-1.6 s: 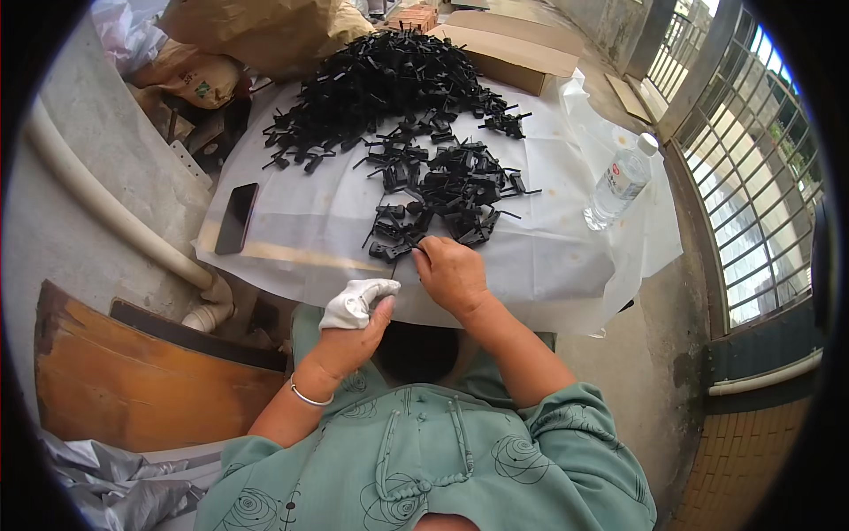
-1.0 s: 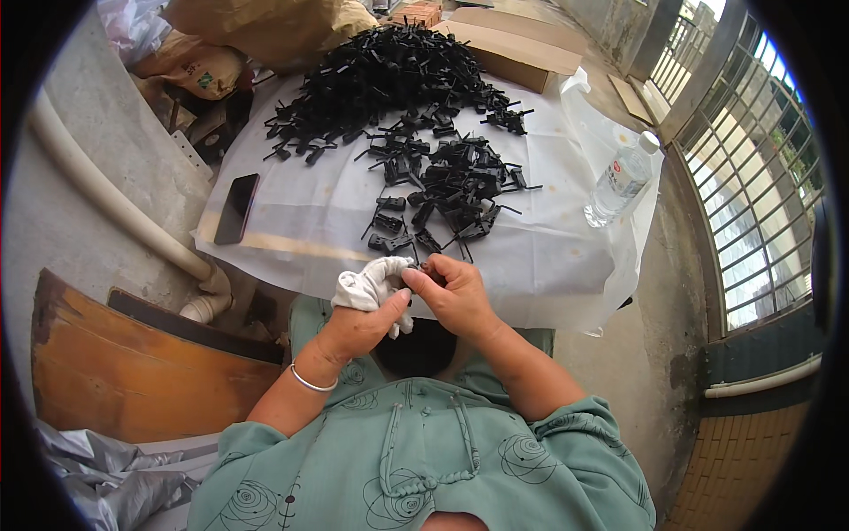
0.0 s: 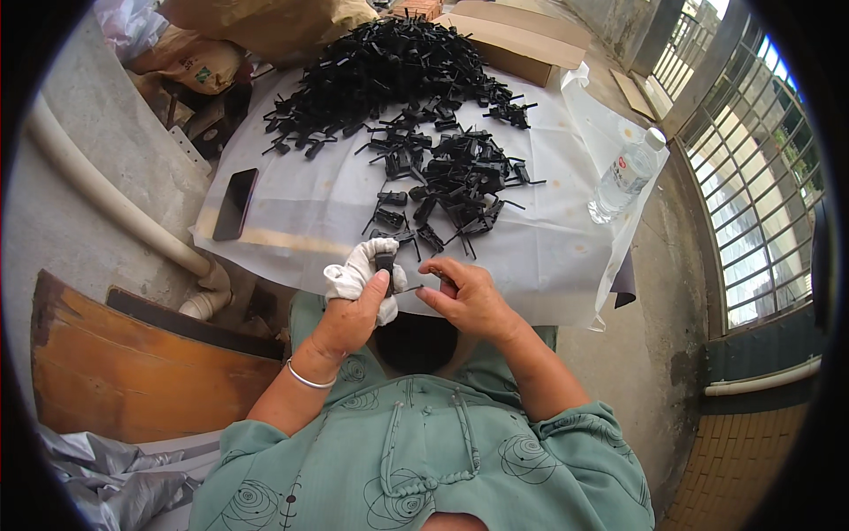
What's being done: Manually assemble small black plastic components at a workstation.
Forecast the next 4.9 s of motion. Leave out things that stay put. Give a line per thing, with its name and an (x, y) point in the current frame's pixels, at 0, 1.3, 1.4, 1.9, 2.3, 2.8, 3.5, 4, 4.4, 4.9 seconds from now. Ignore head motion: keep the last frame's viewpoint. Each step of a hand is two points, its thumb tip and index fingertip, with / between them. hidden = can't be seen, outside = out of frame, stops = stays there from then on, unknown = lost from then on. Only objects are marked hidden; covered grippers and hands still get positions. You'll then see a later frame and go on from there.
black plastic part with prongs: (385, 269) (395, 287) (395, 288) hidden hidden hidden hidden hidden hidden hidden
black plastic part with prongs: (402, 238) (402, 238) (402, 238) (406, 245) (416, 245) (419, 280) (400, 282) (386, 275) (390, 283) (375, 291)
left hand: (384, 272)/(391, 249) (397, 301)/(403, 278) (396, 302)/(402, 278) (391, 280)/(389, 263) (415, 259)/(406, 235) (419, 297)/(421, 271) (406, 292)/(404, 265) (389, 282)/(393, 256) (398, 297)/(407, 272) (381, 306)/(384, 284)
right hand: (426, 289)/(428, 285) (400, 291)/(408, 301) (399, 292)/(408, 302) (420, 250)/(434, 252) (419, 268)/(431, 273) (421, 266)/(432, 269) (406, 279)/(408, 295) (412, 297)/(414, 288) (407, 291)/(414, 295) (380, 294)/(388, 306)

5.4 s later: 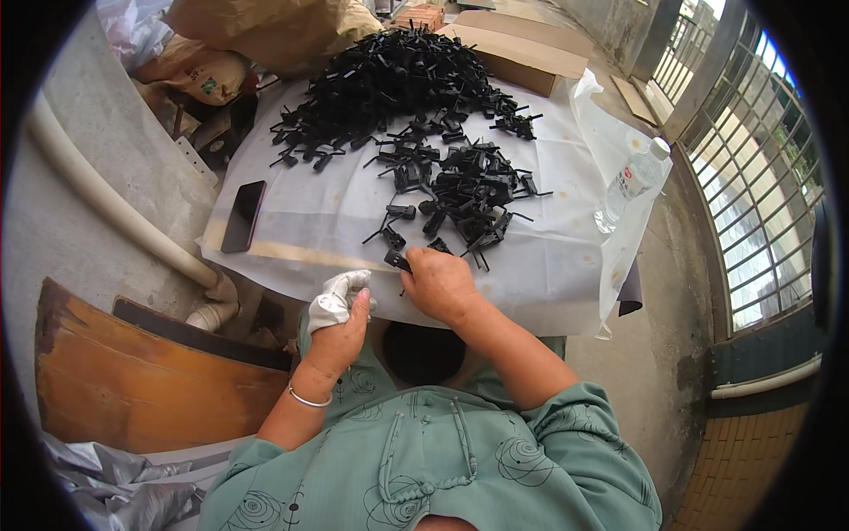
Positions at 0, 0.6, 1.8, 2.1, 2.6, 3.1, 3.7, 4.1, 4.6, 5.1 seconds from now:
black plastic part with prongs: (398, 260) (412, 294) (404, 288) (411, 297) (417, 304) hidden hidden hidden hidden hidden
black plastic part with prongs: (439, 247) (439, 247) (439, 247) (439, 247) (439, 247) (427, 260) (432, 284) (425, 292) (420, 290) (423, 296)
left hand: (371, 293)/(368, 278) (401, 289)/(407, 274) (400, 295)/(406, 268) (411, 311)/(421, 287) (416, 316)/(422, 294) (419, 273)/(412, 250) (430, 300)/(430, 274) (425, 299)/(428, 275) (416, 294)/(423, 271) (421, 308)/(429, 287)
right hand: (399, 274)/(416, 266) (405, 293)/(417, 293) (425, 309)/(426, 299) (416, 306)/(427, 314) (420, 308)/(425, 319) (456, 276)/(447, 265) (436, 277)/(442, 279) (428, 289)/(431, 304) (437, 300)/(440, 293) (424, 304)/(430, 315)

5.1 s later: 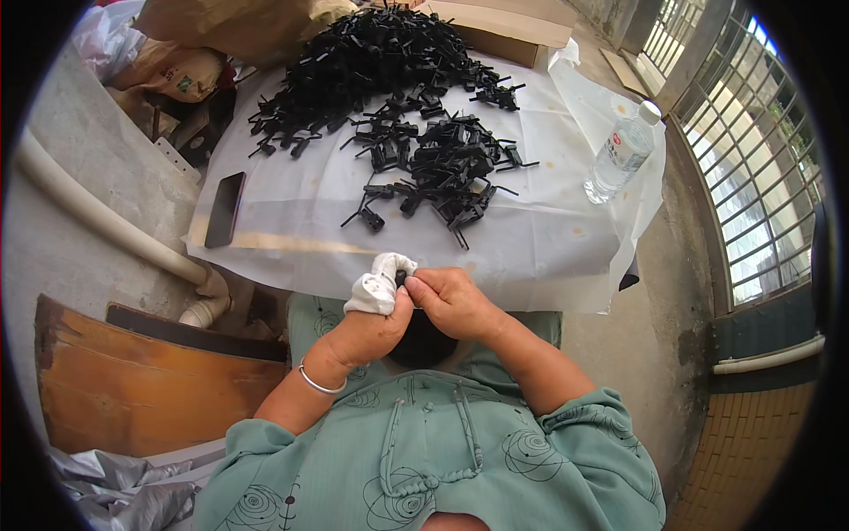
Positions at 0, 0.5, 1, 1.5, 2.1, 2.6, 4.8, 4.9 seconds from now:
black plastic part with prongs: hidden (464, 220) (464, 220) (460, 224) (422, 253) (420, 264) hidden hidden
left hand: (404, 289)/(411, 268) (413, 297)/(421, 274) (393, 291)/(412, 263) (407, 292)/(418, 271) (403, 249)/(409, 251) (418, 282)/(421, 258) (420, 267)/(422, 255) (425, 266)/(422, 248)
right hand: (407, 285)/(414, 296) (416, 288)/(423, 301) (465, 241)/(475, 239) (468, 241)/(473, 237) (431, 283)/(437, 275) (424, 264)/(431, 277) (436, 238)/(440, 233) (436, 241)/(445, 238)

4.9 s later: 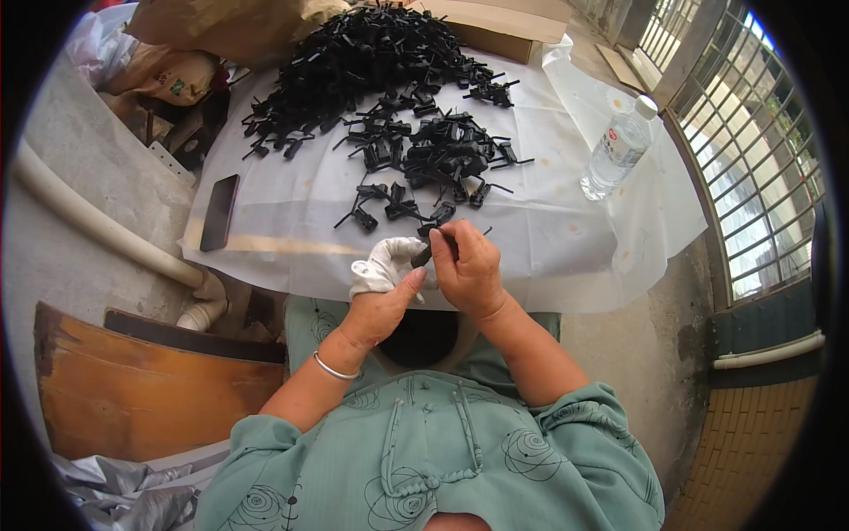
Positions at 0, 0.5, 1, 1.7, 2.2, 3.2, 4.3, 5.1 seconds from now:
black plastic part with prongs: (423, 255) (418, 282) (411, 278) (387, 268) (404, 284) (416, 290) hidden hidden
black plastic part with prongs: (443, 212) (443, 212) (443, 212) (443, 212) (443, 212) (443, 212) (412, 274) (394, 267)
left hand: (420, 267)/(417, 248) (408, 286)/(414, 266) (413, 296)/(412, 267) (398, 282)/(395, 254) (408, 298)/(421, 271) (420, 297)/(425, 275) (413, 289)/(414, 266) (397, 274)/(400, 250)
right hand: (431, 241)/(439, 238) (400, 304)/(430, 301) (420, 287)/(429, 296) (421, 280)/(423, 284) (417, 293)/(430, 294) (443, 261)/(453, 269) (419, 279)/(427, 289) (427, 293)/(426, 280)

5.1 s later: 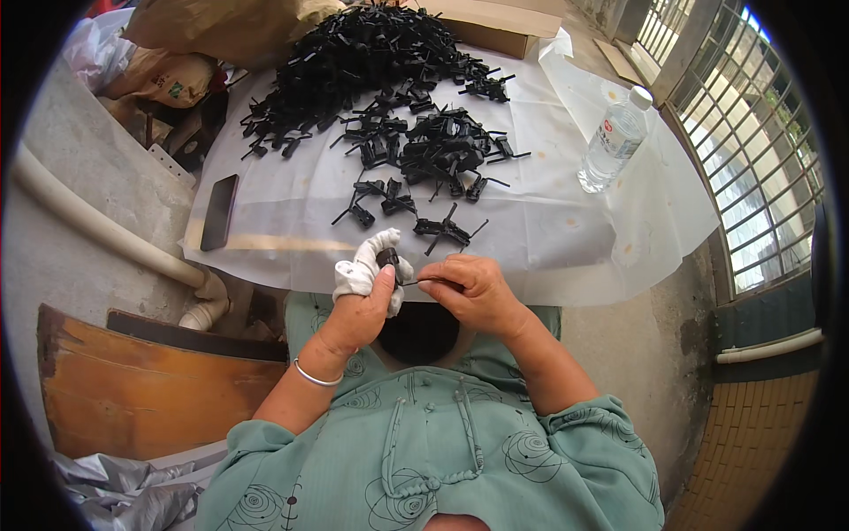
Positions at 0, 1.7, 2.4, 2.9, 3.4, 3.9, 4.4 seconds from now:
black plastic part with prongs: (427, 227) (417, 238) (416, 259) (406, 261) (410, 270) stops
left hand: (393, 268)/(396, 244) (402, 256)/(397, 240) (414, 270)/(418, 249) (410, 267)/(405, 241) (413, 280)/(421, 252) (414, 285)/(421, 258) (410, 283)/(418, 263)
right hand: (424, 287)/(422, 274) (455, 235)/(451, 227) (421, 246)/(431, 249) (417, 259)/(421, 272) (419, 276)/(427, 274) (416, 277)/(430, 288) (415, 278)/(422, 292)

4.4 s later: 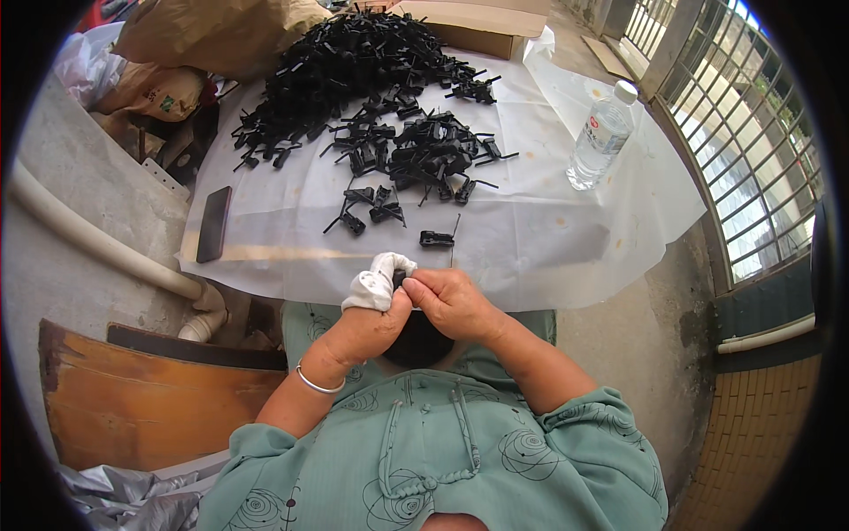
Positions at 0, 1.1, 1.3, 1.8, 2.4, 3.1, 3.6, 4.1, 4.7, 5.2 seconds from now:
black plastic part with prongs: (436, 239) (420, 271) (412, 281) (402, 274) (398, 281) (380, 280) hidden hidden hidden hidden
black plastic part with prongs: (386, 212) (386, 212) (386, 212) (386, 212) (386, 212) (386, 212) (398, 207) (381, 253) (392, 266) (367, 256)
left hand: (402, 289)/(410, 269) (416, 281)/(417, 256) (417, 293)/(418, 268) (407, 285)/(406, 260) (397, 285)/(403, 259) (387, 292)/(390, 271) (386, 269)/(389, 257) (379, 254)/(381, 239) (393, 278)/(392, 252) (375, 263)/(372, 240)
right hand: (406, 284)/(414, 297) (417, 270)/(430, 267) (413, 271)/(431, 268) (409, 274)/(414, 288) (413, 287)/(417, 279) (388, 287)/(399, 297) (416, 209)/(428, 212) (394, 279)/(405, 270) (397, 269)/(406, 283) (403, 282)/(405, 280)

